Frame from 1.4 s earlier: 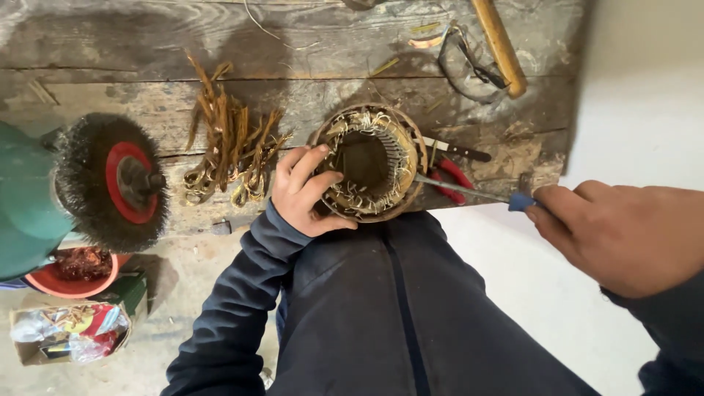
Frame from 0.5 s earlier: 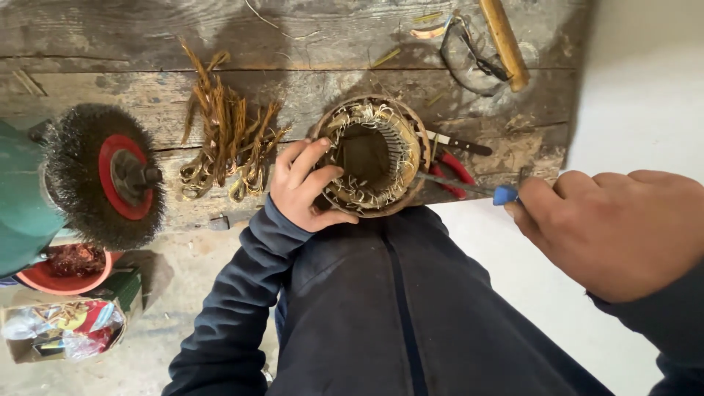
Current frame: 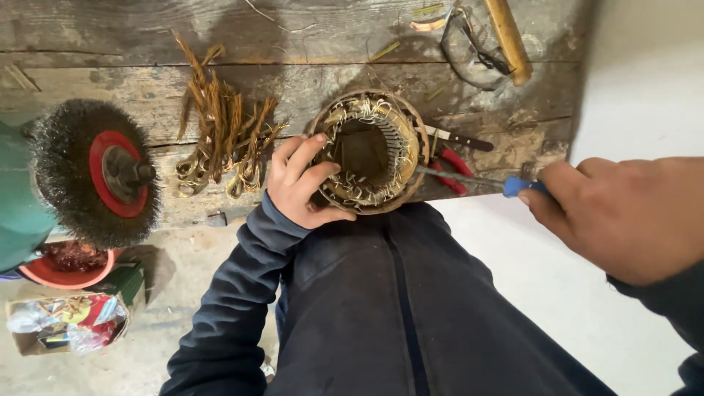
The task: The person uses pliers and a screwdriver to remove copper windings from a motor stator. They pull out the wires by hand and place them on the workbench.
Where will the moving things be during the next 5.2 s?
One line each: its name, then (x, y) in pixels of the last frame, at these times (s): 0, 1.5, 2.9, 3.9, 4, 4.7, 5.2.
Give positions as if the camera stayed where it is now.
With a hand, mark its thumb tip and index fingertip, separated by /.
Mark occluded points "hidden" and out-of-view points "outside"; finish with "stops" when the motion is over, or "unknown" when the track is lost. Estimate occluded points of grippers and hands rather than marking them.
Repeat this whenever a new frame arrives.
round motor stator: (366, 152) (371, 154) (347, 169) (356, 161) (350, 165) (355, 156) (354, 155)
blue-handled screwdriver: (504, 185) (499, 164) (416, 117) (417, 116) (411, 119) (498, 195) (490, 194)
left hand: (357, 216)/(332, 165) (404, 203)/(426, 150) (388, 199)/(400, 156) (351, 198)/(369, 170) (353, 198)/(367, 170) (342, 173)/(361, 152) (342, 173)/(359, 147)
right hand: (534, 201)/(575, 197) (525, 182)/(537, 171) (395, 166)/(407, 150) (396, 162)/(411, 146) (401, 165)/(413, 145) (540, 224)/(536, 191) (545, 216)/(523, 179)

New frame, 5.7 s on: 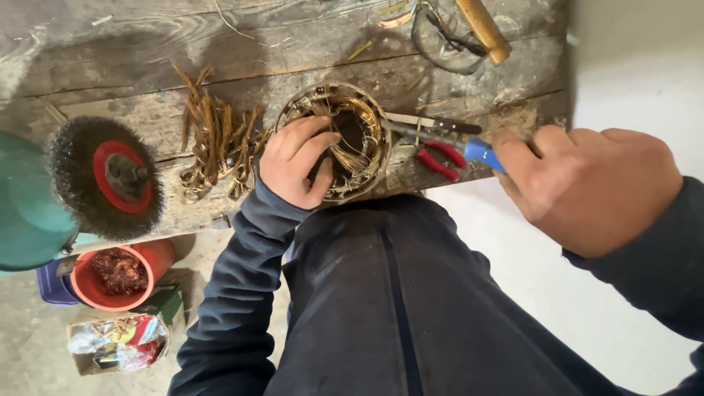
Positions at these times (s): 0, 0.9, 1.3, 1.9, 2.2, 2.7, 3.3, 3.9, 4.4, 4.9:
round motor stator: (333, 143) (342, 156) (342, 152) (346, 158) (343, 158) (346, 156) (340, 157) stops
blue-handled screwdriver: (460, 145) (469, 119) (442, 139) (452, 154) (441, 157) (455, 147) (448, 143) (438, 147) (441, 150) (451, 144)
left hand: (323, 161)/(335, 134) (345, 135)/(364, 108) (348, 129)/(363, 109) (341, 142)/(354, 127) (345, 149)/(367, 125) (346, 151)/(360, 132) (370, 191)/(360, 147) (356, 198)/(350, 150) (382, 193)/(377, 163) (373, 199)/(367, 174)
right hand: (512, 169)/(507, 134) (518, 133)/(508, 107) (496, 158)/(488, 129) (504, 185)/(492, 154) (491, 190)/(482, 159) (511, 171)/(494, 140) (505, 167)/(485, 134) (505, 163)/(476, 135) (512, 171)/(481, 137) (515, 157)/(490, 134)

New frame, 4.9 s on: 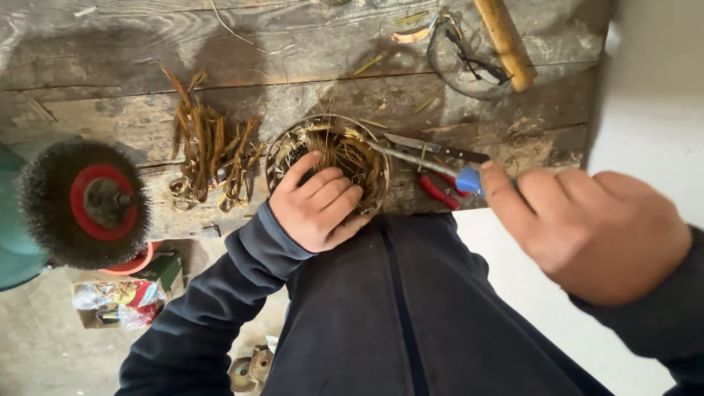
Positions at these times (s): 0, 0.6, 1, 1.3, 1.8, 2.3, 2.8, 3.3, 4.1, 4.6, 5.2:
blue-handled screwdriver: (453, 173) (437, 169) (460, 133) (460, 121) (435, 144) (449, 144) (451, 151) (440, 150) (453, 156) (458, 165) (458, 164)
left hand: (364, 213)/(358, 188) (362, 209)/(357, 187) (361, 211)/(355, 189) (362, 212)/(356, 190) (363, 209)/(360, 187) (364, 208)/(361, 185) (362, 202)/(356, 183) (367, 202)/(353, 189) (361, 196)/(333, 150) (360, 191)/(336, 140) (387, 199)/(357, 166)
right hand: (524, 200)/(500, 167) (522, 192)/(483, 153) (531, 144)/(497, 113) (507, 129)/(493, 95) (488, 149)/(469, 119) (495, 153)/(478, 127) (499, 164)/(487, 135) (490, 160)/(473, 130) (498, 173)/(492, 144) (490, 184)/(488, 156) (487, 183)/(488, 156)

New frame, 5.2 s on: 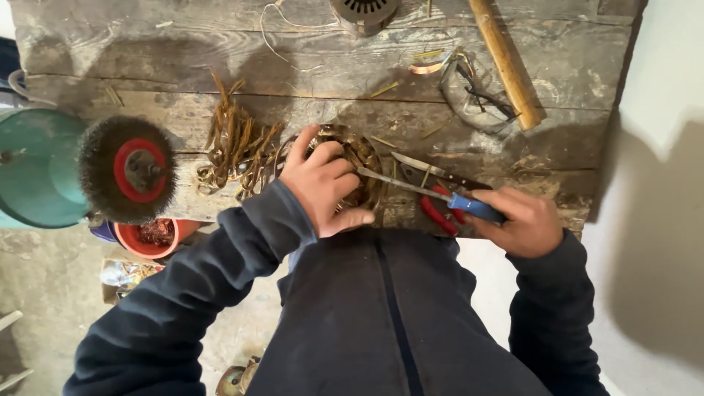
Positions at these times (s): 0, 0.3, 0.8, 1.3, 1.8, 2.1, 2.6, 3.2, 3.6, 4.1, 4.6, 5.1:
round motor stator: (329, 177) (329, 175) (324, 174) (323, 179) (305, 181) (306, 190) (314, 206) (283, 212) (281, 203) (276, 207) (284, 203) (287, 207)
blue-handled screwdriver: (438, 196) (439, 196) (442, 195) (440, 197) (440, 166) (427, 155) (416, 154) (321, 191) stops
copper wire bundle: hidden hidden hidden hidden hidden hidden hidden hidden hidden (322, 192) (324, 162) (339, 199)
left hand: (370, 218)/(349, 185) (362, 197)/(343, 194) (354, 188)/(340, 179) (337, 198)/(343, 186) (322, 224)/(332, 193) (316, 224)/(332, 202) (341, 208)/(337, 195) (283, 171)/(286, 154) (259, 182)/(256, 171) (275, 186)/(274, 176) (287, 190)/(284, 184) (320, 212)/(302, 183)
right hand: (471, 221)/(473, 195) (470, 220)/(470, 195) (468, 219)/(469, 192) (466, 221)/(466, 192) (463, 197)/(474, 183) (447, 181)/(458, 164) (450, 174)/(461, 150) (328, 203)/(331, 179) (331, 186)/(332, 176) (320, 209)/(331, 199) (322, 154)/(338, 166) (344, 181)/(355, 195)

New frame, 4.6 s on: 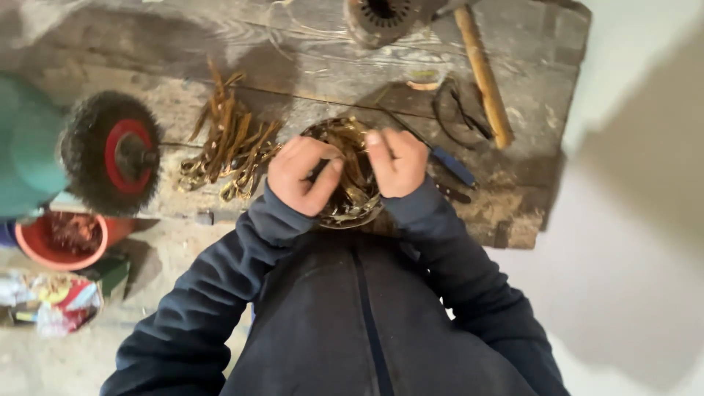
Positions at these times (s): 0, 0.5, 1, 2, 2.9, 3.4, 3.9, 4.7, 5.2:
copper wire bundle: (367, 143) (376, 181) (443, 181) (385, 201) (367, 229) (346, 251) (357, 248) (348, 270) (330, 256)
left hand: (337, 164)/(337, 157) (363, 190)/(353, 158) (369, 193)/(360, 161) (371, 222)/(402, 201) (363, 233)/(366, 207) (343, 267)/(336, 274) (340, 252)/(330, 247) (337, 260)/(337, 277) (320, 262)/(314, 250)
right hand: (370, 134)/(378, 149) (388, 162)/(389, 179) (516, 133)/(486, 152) (375, 199)/(367, 209) (377, 227)/(368, 228) (349, 263)/(356, 250) (363, 234)/(359, 264) (356, 274)/(359, 262) (332, 248)/(336, 262)

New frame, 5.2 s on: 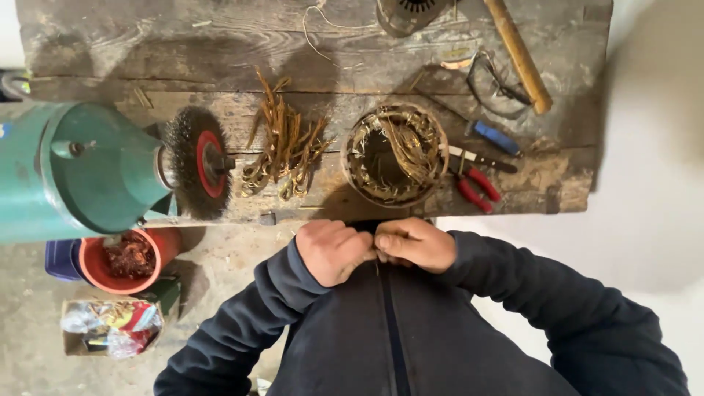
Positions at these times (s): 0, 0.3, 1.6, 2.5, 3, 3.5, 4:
round motor stator: (395, 155) (395, 155) (432, 140) (403, 145) (406, 140) (406, 134) (412, 126)
copper wire bundle: (375, 251) (376, 248) (249, 146) stops
copper wire bundle: hidden hidden (417, 142) (418, 141) (412, 143) (418, 140) (435, 141)
left hand: (372, 253)/(365, 242) (367, 243)/(371, 261) (414, 181)/(413, 157) (396, 177)/(393, 164) (401, 178)/(400, 166) stops
right hand: (380, 240)/(383, 255) (382, 248)/(387, 233) (428, 156)/(424, 163) (418, 156)/(414, 163) (403, 154)/(421, 162) (416, 154)/(430, 162) (430, 150)/(430, 162)

